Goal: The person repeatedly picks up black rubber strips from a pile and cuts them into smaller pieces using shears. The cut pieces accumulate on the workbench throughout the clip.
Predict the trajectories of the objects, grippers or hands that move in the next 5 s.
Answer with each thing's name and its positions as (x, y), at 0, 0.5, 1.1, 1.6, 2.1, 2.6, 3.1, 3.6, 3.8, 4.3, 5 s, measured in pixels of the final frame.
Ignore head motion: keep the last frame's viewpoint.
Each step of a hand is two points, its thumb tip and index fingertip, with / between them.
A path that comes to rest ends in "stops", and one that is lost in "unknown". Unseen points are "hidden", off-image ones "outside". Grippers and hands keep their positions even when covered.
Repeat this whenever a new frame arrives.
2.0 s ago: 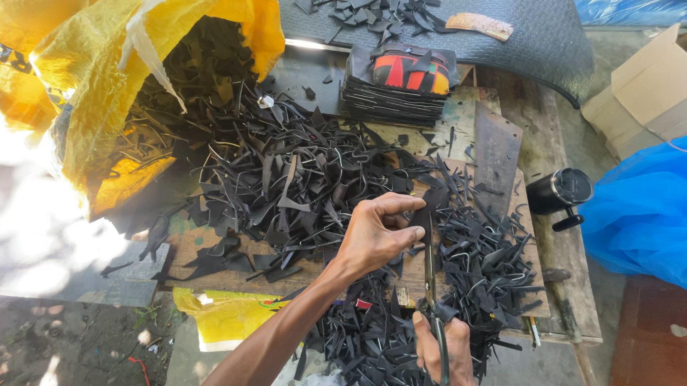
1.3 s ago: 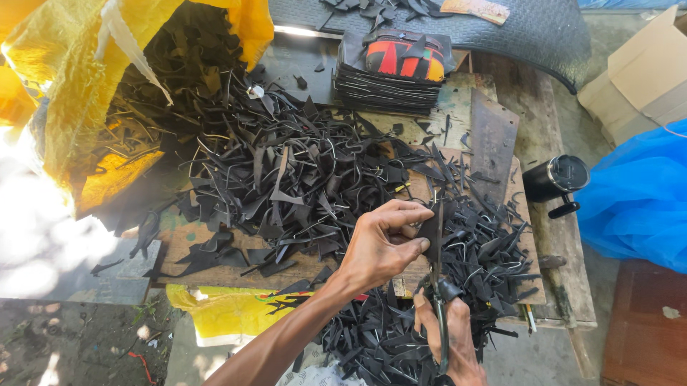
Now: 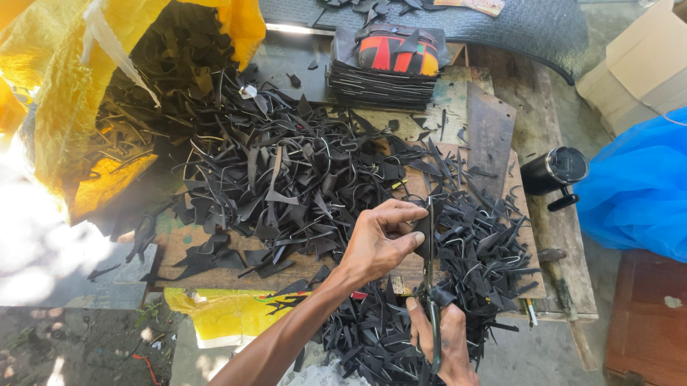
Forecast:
large black-handled shears: (429, 284) (463, 295) (453, 293) (455, 275) (473, 222) (486, 228) (466, 206) (456, 238) (445, 268) (424, 273) (427, 268)
wide black rubber scrap: hidden hidden hidden (423, 198) (427, 230) (410, 217) (417, 229) (407, 203) (402, 187) (411, 193) (414, 199)
left hand: (418, 238)/(424, 217) (382, 248)/(392, 241) (391, 186)/(397, 181) (407, 193)/(408, 176) (397, 214)/(403, 179) (406, 216)/(399, 219) (410, 225)/(410, 212) (399, 211)/(398, 189) (392, 196)/(391, 172) (403, 203)/(401, 178) (410, 208)/(407, 185)
right hand: (410, 300)/(412, 318) (441, 310)/(440, 331) (436, 324)/(429, 313) (433, 293)/(436, 308) (440, 250)/(440, 260) (456, 248)/(447, 252) (435, 236)/(434, 234) (432, 260)/(430, 263) (416, 301)/(420, 285) (395, 306)/(409, 291) (402, 289)/(408, 294)

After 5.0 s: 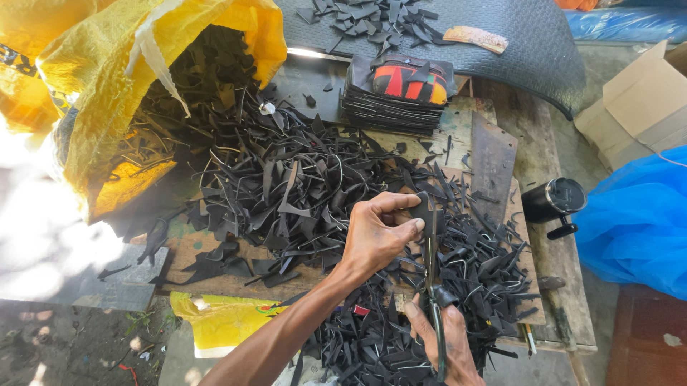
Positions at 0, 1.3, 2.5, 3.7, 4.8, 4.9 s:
large black-handled shears: (433, 284) (436, 293) (476, 249) (438, 288) (428, 295) (429, 295)
wide black rubber scrap: (424, 216) (413, 211) (432, 245) (417, 218) stops
left hand: (420, 224)/(418, 202) (413, 228)/(404, 195) (421, 258)/(406, 241) (417, 226)/(418, 208) (419, 232)/(417, 210) (419, 232)/(417, 211)
right hand: (408, 303)/(412, 309) (421, 308)/(418, 323) (438, 264)/(439, 265) (413, 314)/(413, 307) (413, 321)/(413, 330) (415, 321)/(414, 330)

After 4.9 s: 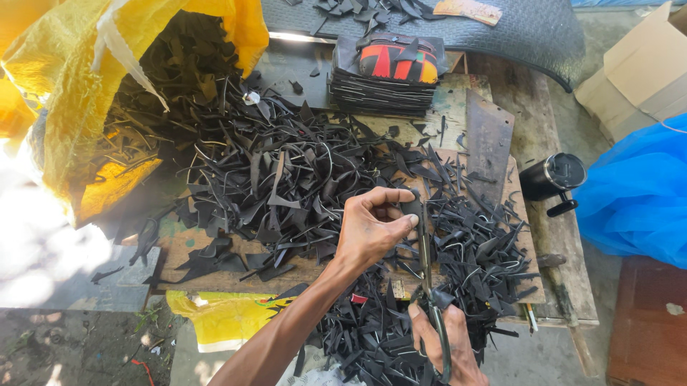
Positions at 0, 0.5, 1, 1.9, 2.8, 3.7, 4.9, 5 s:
large black-handled shears: (427, 283) (425, 287) (424, 289) (455, 285) (447, 286) (524, 270) (477, 230) (475, 228)
narrow black rubber strip: hidden hidden hidden hidden (391, 202) hidden (438, 229) (438, 229)
left hand: (414, 220)/(411, 199) (414, 221)/(411, 201) (416, 222)/(411, 201) (352, 114)/(354, 103) (382, 205)/(382, 199) (414, 264)/(436, 254) (434, 226)/(434, 209) (433, 228)/(430, 214)
right hand: (413, 310)/(413, 319) (406, 311)/(412, 322) (406, 308)/(405, 314) (434, 305)/(436, 320) (428, 304)/(427, 315) (492, 287)/(488, 303) (445, 252)/(442, 254) (445, 253)/(441, 255)

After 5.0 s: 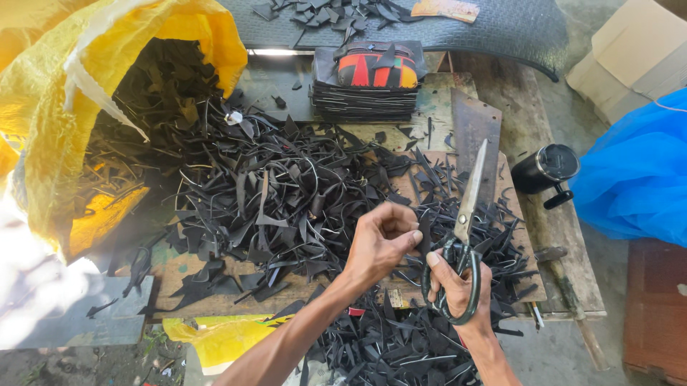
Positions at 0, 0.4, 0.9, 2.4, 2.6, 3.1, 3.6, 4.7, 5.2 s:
large black-handled shears: (462, 231) (434, 275) (430, 278) (434, 287) (430, 260) (421, 220) (424, 233) (454, 208) (432, 219)
pointed black rubber strip: hidden hidden hidden (335, 162) (348, 192) (376, 225) (400, 235) (405, 221) (405, 212)
left hand: (418, 234)/(415, 219) (410, 234)/(412, 213) (415, 237)/(418, 216) (312, 203)/(315, 178) (343, 226)/(349, 202) (371, 240)/(371, 217) (391, 242)/(392, 236) (392, 247)/(397, 223) (392, 234)/(393, 212)
right hand: (433, 257)/(431, 260) (413, 302)/(415, 301) (417, 300)/(415, 306) (421, 310)/(419, 315) (411, 285)/(412, 294) (397, 255)/(399, 253) (404, 263)/(407, 272) (429, 229)/(422, 238) (406, 247)/(405, 252)

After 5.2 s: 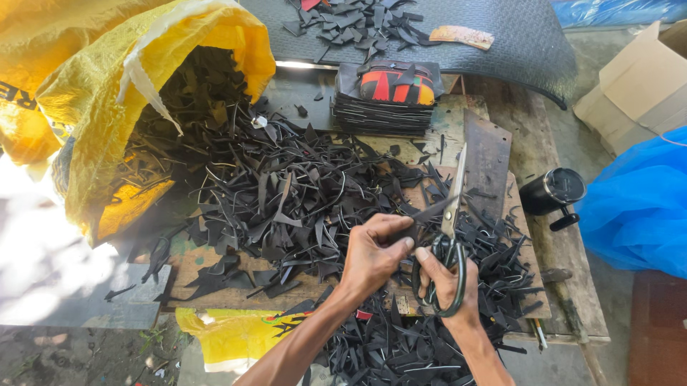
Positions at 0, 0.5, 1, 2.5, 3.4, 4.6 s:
large black-handled shears: (448, 228) (429, 282) (427, 280) (428, 289) (428, 292) (459, 242)
pointed black rubber strip: (422, 221) (402, 193) (410, 210) (415, 218) (409, 227) (424, 245)
left hand: (409, 240)/(410, 219) (395, 212)/(397, 190) (409, 228)/(412, 204) (413, 231)/(416, 210) (412, 241)/(415, 222) (418, 257)/(418, 242)
right hand: (422, 254)/(420, 260) (405, 324)/(412, 307) (396, 318)/(411, 294) (421, 312)/(417, 319) (415, 311)/(418, 327) (431, 269)/(427, 275)

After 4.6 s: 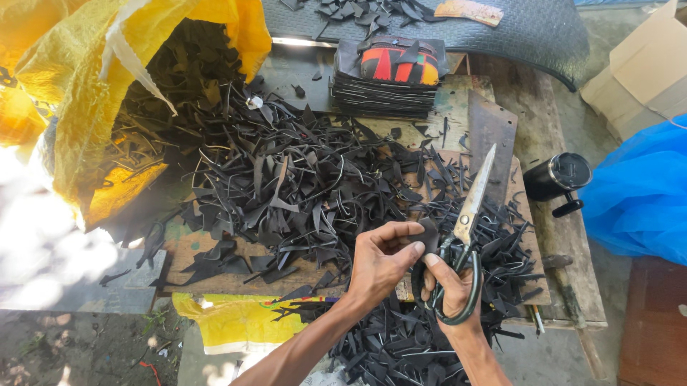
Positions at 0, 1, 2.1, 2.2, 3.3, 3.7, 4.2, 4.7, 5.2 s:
large black-handled shears: (463, 233) (461, 224) (434, 267) (428, 269) (442, 279) (438, 275) (451, 270) (457, 261) (452, 252)
pointed black rubber strip: (426, 235) (426, 233) (393, 193) (393, 191) hidden hidden hidden hidden hidden
long black rubber strip: hidden hidden hidden hidden hidden hidden (388, 153) (379, 165) (357, 160)
left hand: (420, 247)/(421, 231) (416, 244)/(417, 229) (397, 211)/(392, 185) (397, 209)/(392, 183) (356, 174)/(367, 156) (346, 191)/(356, 177) (375, 173)/(385, 183) (356, 182)/(372, 192) (383, 216)/(370, 214)
right hand: (433, 259)/(429, 265) (428, 256)/(433, 254) (405, 299)/(409, 289) (400, 306)/(405, 287) (428, 301)/(421, 298) (424, 298)/(418, 296) (435, 290)/(429, 287) (435, 285)/(431, 280) (426, 277)/(424, 274)

